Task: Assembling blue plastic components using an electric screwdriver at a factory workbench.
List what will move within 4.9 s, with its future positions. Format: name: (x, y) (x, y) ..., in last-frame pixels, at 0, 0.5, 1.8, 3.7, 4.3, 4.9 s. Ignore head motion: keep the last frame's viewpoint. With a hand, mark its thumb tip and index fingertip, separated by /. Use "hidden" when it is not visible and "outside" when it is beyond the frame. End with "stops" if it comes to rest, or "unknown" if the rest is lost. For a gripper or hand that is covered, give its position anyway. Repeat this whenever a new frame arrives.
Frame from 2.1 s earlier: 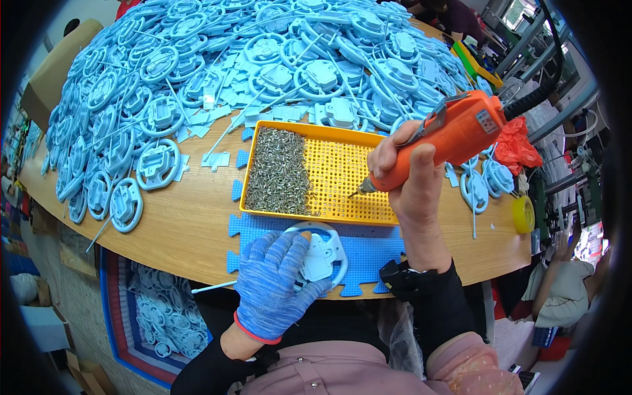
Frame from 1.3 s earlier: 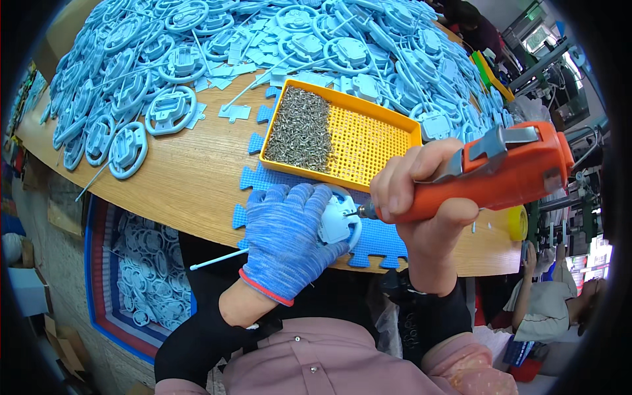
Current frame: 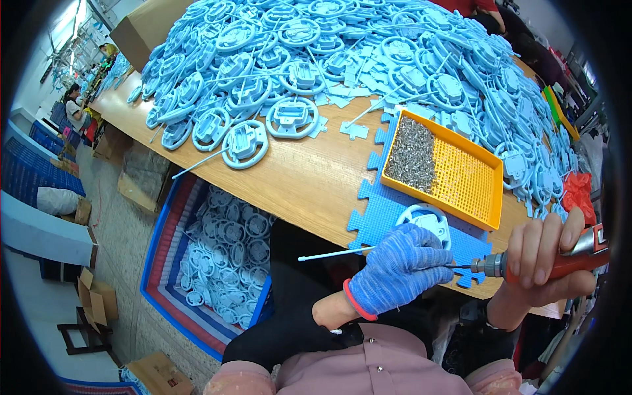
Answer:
orange electric screwdriver: (558, 257) (576, 276) (533, 201) (565, 193) (562, 206) (559, 217)
left hand: (444, 278)/(448, 259) (440, 285)/(448, 263) (436, 249)/(424, 212) (182, 116)/(160, 118) (169, 89)/(151, 97) (158, 103)/(145, 105)
right hand: (581, 288)/(566, 238) (575, 312)/(556, 264) (522, 228)/(493, 197) (553, 208)/(526, 162) (556, 193)/(529, 159) (565, 230)/(548, 193)

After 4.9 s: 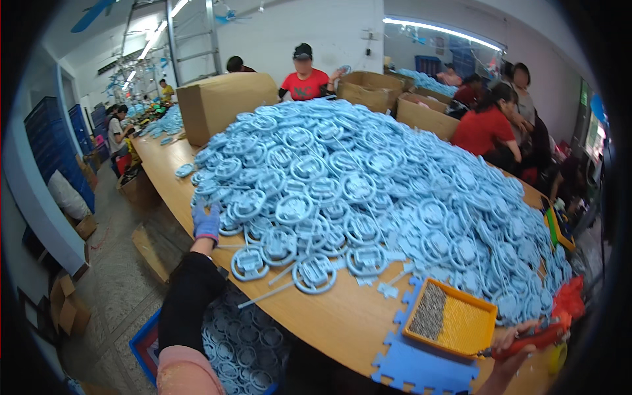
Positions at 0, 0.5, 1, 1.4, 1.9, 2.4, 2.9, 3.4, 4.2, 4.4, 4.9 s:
orange electric screwdriver: (528, 341) (528, 348) (521, 344) (521, 346) (543, 327) (560, 313) (559, 320) (557, 313) (526, 305) stops
blue plastic steering wheel with stem: hidden hidden hidden hidden hidden hidden (473, 232) (426, 278) (410, 373) (412, 372) (423, 367)
left hand: (218, 206)/(202, 200) outside outside unknown
right hand: (530, 348)/(524, 326) (524, 358)/(523, 334) (519, 350)/(521, 327) (511, 351)/(514, 330) (536, 333)/(537, 314) (552, 314)/(556, 304) (550, 320)/(555, 309) (551, 316)/(553, 301) (518, 300)/(511, 296) stops

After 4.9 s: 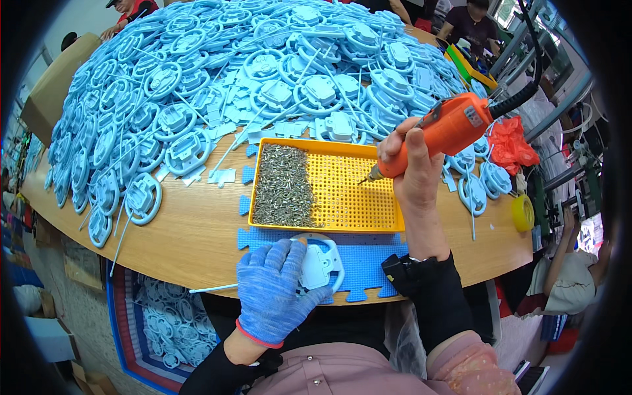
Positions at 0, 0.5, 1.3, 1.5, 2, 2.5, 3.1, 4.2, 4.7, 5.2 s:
orange electric screwdriver: (436, 135) (429, 219) (404, 199) (483, 200) (466, 178) (470, 167) (472, 169) (470, 165) (516, 174) (505, 172)
blue plastic steering wheel with stem: (312, 266) (312, 262) (309, 266) (246, 301) hidden hidden hidden hidden hidden hidden
left hand: (327, 291)/(301, 245) (331, 276)/(306, 240) (326, 279)/(302, 248) (264, 316)/(232, 286) (160, 194)/(134, 152) (251, 115)/(236, 90) (291, 125)/(296, 83) (248, 121)/(250, 88) (265, 56)/(244, 41) (270, 58)/(260, 56)
right hand: (415, 130)/(406, 128) (427, 257)/(375, 209) (395, 221)/(361, 199) (484, 212)/(439, 180) (455, 191)/(425, 165) (475, 188)/(445, 160) (461, 187)/(442, 159) (454, 181)/(434, 155) (513, 181)/(495, 158) (498, 185)/(482, 155)

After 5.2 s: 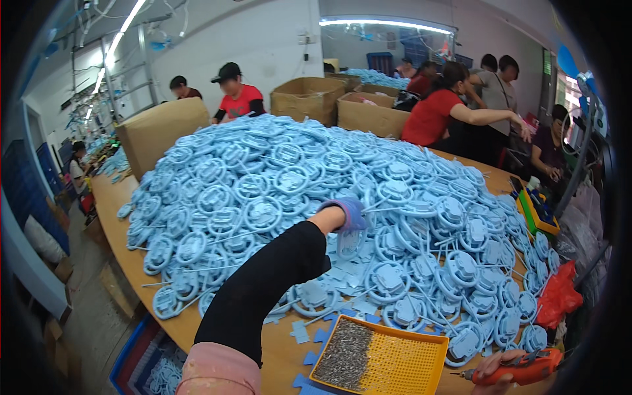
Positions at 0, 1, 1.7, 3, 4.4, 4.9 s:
orange electric screwdriver: (517, 369) (492, 372) (486, 363) (476, 384) (509, 374) (554, 337)
blue plastic steering wheel with stem: (348, 233) (288, 336) outside outside outside hidden
left hand: (362, 226)/(354, 217) (299, 347)/(302, 318) outside/(328, 393) outside (210, 375)/(190, 342) (248, 306)/(237, 275)
right hand: (505, 382)/(507, 354) (481, 383)/(476, 357) (466, 366)/(466, 349) (464, 392)/(459, 373) (501, 379)/(495, 359) (558, 327)/(562, 309)

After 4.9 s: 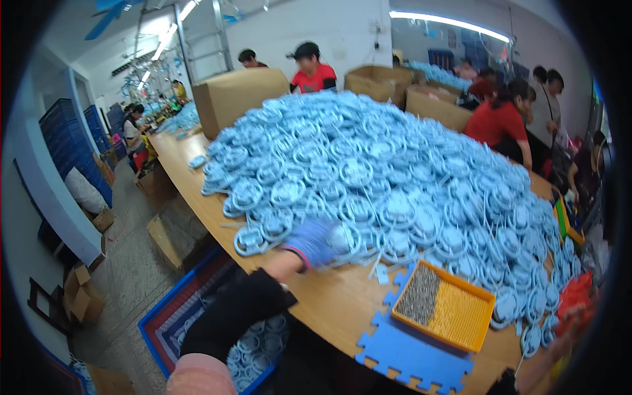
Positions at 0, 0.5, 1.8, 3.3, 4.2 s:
orange electric screwdriver: (575, 314) hidden (534, 319) (529, 320) (481, 341)
blue plastic steering wheel with stem: (338, 242) (338, 244) (415, 358) stops
left hand: (341, 247)/(334, 219) (352, 255)/(354, 217) (398, 372)/(424, 341) (406, 374)/(428, 338) (415, 369)/(427, 332)
right hand: (579, 302)/(582, 291) (554, 344)/(573, 324) (527, 330)/(518, 312) (526, 326)/(515, 312) (457, 360)/(453, 332)

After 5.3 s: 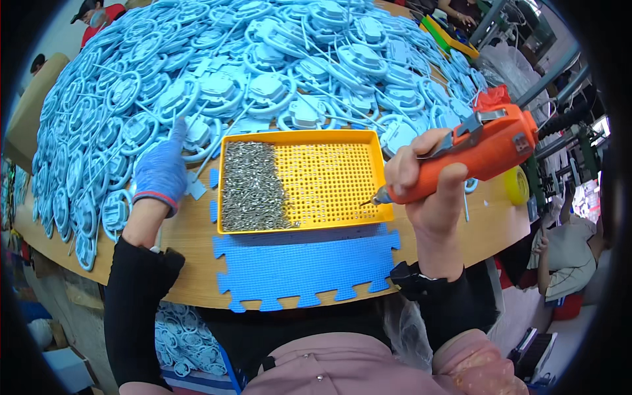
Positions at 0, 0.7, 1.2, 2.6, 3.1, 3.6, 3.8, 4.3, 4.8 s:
orange electric screwdriver: (464, 155) (464, 168) (457, 167) (308, 237) (455, 168) (456, 168) (452, 169) (383, 233) (235, 270)
bunch of three blue plastic steering wheels: hidden (194, 242) (211, 247) (212, 245) (219, 288) (248, 311) (261, 316) (270, 311) (273, 311)
left hand: (173, 162)/(179, 120) (179, 314)/(178, 300) (238, 317)/(226, 294) (246, 310)/(237, 297) (248, 352)/(237, 346) (272, 375)/(267, 368) (280, 378)/(277, 368) (287, 376)/(281, 359) (284, 378)/(281, 364)
right hand: (470, 176)/(419, 144) (453, 191)/(422, 165) (449, 172)/(422, 161) (236, 286)/(252, 261) (458, 182)/(409, 154) (447, 186)/(416, 158) (441, 183)/(415, 159) (443, 278)/(325, 194) (196, 322)/(215, 250)

